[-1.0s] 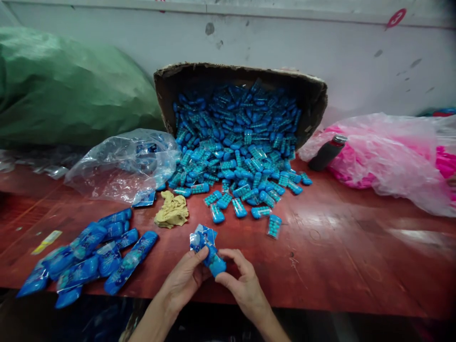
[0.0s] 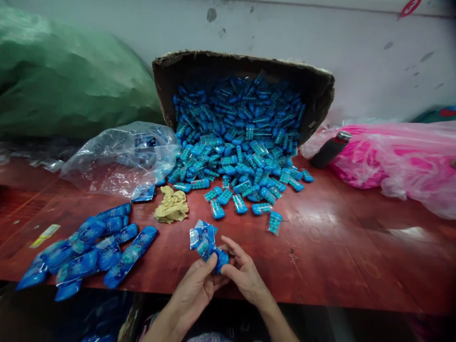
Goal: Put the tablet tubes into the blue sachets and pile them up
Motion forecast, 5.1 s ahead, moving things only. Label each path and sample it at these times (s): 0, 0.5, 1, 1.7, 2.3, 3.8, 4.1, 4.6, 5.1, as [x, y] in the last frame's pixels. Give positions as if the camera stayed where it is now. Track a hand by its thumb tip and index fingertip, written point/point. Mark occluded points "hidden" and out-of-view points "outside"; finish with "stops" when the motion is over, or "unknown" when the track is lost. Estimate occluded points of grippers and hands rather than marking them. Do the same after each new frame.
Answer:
blue tablet tube: [220, 259] [218, 259] [216, 256] [215, 265] [211, 265] hidden hidden hidden hidden
blue printed sachet: [209, 253] [212, 255] [211, 250] [210, 257] [209, 260] [118, 229] stops
left hand: [219, 253]/[226, 252] [206, 244]/[205, 239] [206, 243]/[210, 244] [213, 255]/[219, 252] [208, 249]/[217, 253] [179, 238]/[179, 227] [172, 218]/[170, 207] [182, 221]/[180, 211] [197, 246]/[192, 243]
right hand: [220, 269]/[219, 239] [219, 265]/[222, 246] [218, 267]/[221, 246] [213, 279]/[218, 239] [211, 272]/[214, 240] [201, 235]/[199, 227] [180, 213]/[178, 212] [209, 235]/[208, 235] [211, 237]/[209, 239]

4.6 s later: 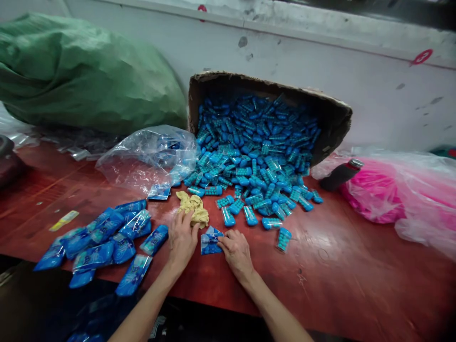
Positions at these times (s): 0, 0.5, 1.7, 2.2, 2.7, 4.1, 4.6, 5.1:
blue tablet tube: [284, 238] [284, 238] [284, 238] [284, 238] [284, 238] [240, 265] [238, 267] [240, 273]
blue printed sachet: [210, 243] [210, 243] [216, 249] [227, 251] [222, 256] [218, 253] [219, 256] [225, 264]
left hand: [196, 225]/[194, 215] [210, 252]/[203, 248] [222, 253]/[218, 261] [235, 251]/[230, 257] [232, 252]/[229, 257] [215, 253]/[218, 261] [217, 252]/[218, 260] [221, 255]/[219, 254]
right hand: [219, 243]/[217, 243] [221, 245]/[219, 246] [224, 252]/[223, 258] [234, 250]/[235, 262] [232, 249]/[233, 262] [243, 259]/[242, 257] [240, 269]/[236, 261] [241, 265]/[237, 258]

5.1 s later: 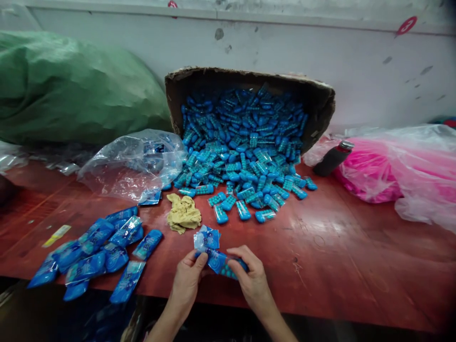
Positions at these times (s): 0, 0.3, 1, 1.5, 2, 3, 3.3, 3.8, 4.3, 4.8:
blue tablet tube: [231, 269] [223, 267] [217, 267] [225, 261] [221, 270] hidden hidden hidden hidden hidden
blue printed sachet: [216, 261] [208, 259] [208, 257] [217, 257] [215, 261] [145, 243] [147, 239] [134, 254] stops
blue tablet tube: [217, 199] [217, 199] [217, 199] [217, 199] [217, 199] [217, 199] [217, 199] [216, 197] [230, 214] [229, 215]
blue tablet tube: [229, 202] [229, 202] [229, 202] [229, 202] [229, 202] [229, 202] [229, 202] [237, 208] [245, 214] [245, 217]
blue tablet tube: [243, 210] [243, 210] [243, 210] [243, 210] [243, 210] [243, 210] [243, 210] [243, 210] [256, 225] [256, 225]
left hand: [210, 253]/[210, 253] [215, 253]/[214, 257] [211, 249]/[214, 251] [219, 252]/[224, 251] [218, 261]/[225, 254] [155, 248]/[147, 240] [162, 246]/[152, 233] [207, 236]/[202, 222] [192, 245]/[193, 231] [185, 219]/[185, 211]
right hand: [230, 261]/[226, 255] [224, 262]/[224, 264] [220, 271]/[220, 259] [227, 265]/[231, 250] [219, 283]/[227, 244] [222, 264]/[217, 249] [194, 237]/[196, 219] [207, 209]/[206, 201] [220, 230]/[216, 222] [192, 218]/[192, 217]

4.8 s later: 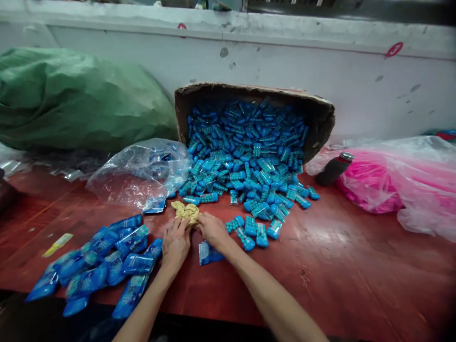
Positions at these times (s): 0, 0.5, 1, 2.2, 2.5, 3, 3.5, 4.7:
blue tablet tube: [245, 238] [245, 238] [245, 238] [245, 238] [245, 238] [245, 238] [245, 238] [235, 255]
blue printed sachet: [209, 254] [207, 255] [209, 255] [214, 260] [220, 260] [207, 270] [217, 270] [220, 260]
left hand: [190, 228]/[190, 220] [192, 252]/[188, 241] unknown
right hand: [198, 227]/[197, 227] [217, 251]/[214, 249] [219, 252]/[216, 250] [221, 254]/[221, 256] [227, 253]/[231, 267] [223, 247]/[219, 253] [219, 255]/[217, 252] [235, 257]/[230, 236]

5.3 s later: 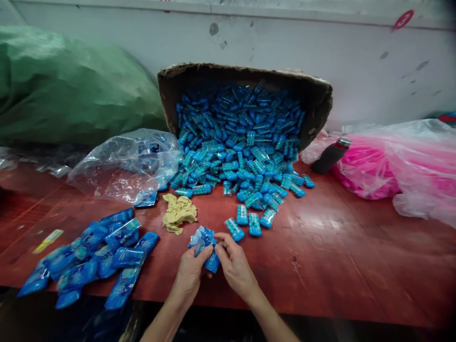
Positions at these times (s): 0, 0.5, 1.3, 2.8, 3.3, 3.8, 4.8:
blue tablet tube: hidden hidden [220, 253] [226, 256] [224, 260] [218, 264] [219, 264]
blue printed sachet: [209, 257] [208, 258] [202, 251] [204, 251] [206, 252] [203, 251] [204, 247]
left hand: [213, 245]/[213, 248] [211, 248]/[209, 254] [200, 249]/[197, 259] [201, 249]/[202, 252] [203, 247]/[203, 249] [207, 248]/[211, 249] [205, 244]/[211, 248]
right hand: [217, 247]/[212, 238] [216, 246]/[215, 259] [226, 260]/[222, 248] [224, 259]/[226, 248] [220, 263]/[224, 251] [219, 268]/[215, 250] [220, 263]/[223, 258]

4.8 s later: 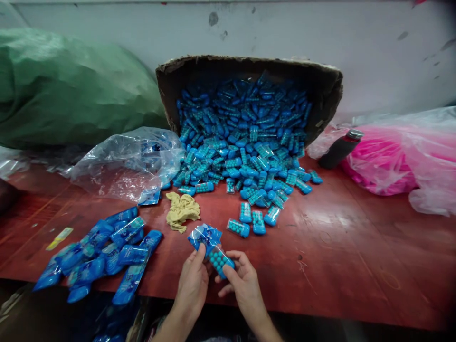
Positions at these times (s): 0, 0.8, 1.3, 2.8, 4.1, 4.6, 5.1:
blue tablet tube: [222, 263] [223, 265] [224, 266] [222, 272] hidden hidden hidden
blue printed sachet: [207, 246] [211, 247] [212, 250] [216, 260] [141, 225] stops
left hand: [207, 243]/[214, 248] [221, 250]/[226, 247] [224, 251]/[226, 253] [219, 259]/[225, 258] [198, 244]/[194, 236] [208, 240]/[206, 250] [210, 245]/[210, 248]
right hand: [222, 263]/[226, 257] [221, 262]/[225, 259] [221, 266]/[222, 261] [225, 282]/[222, 249] [214, 236]/[212, 237] [212, 243]/[209, 235] [216, 239]/[216, 239]

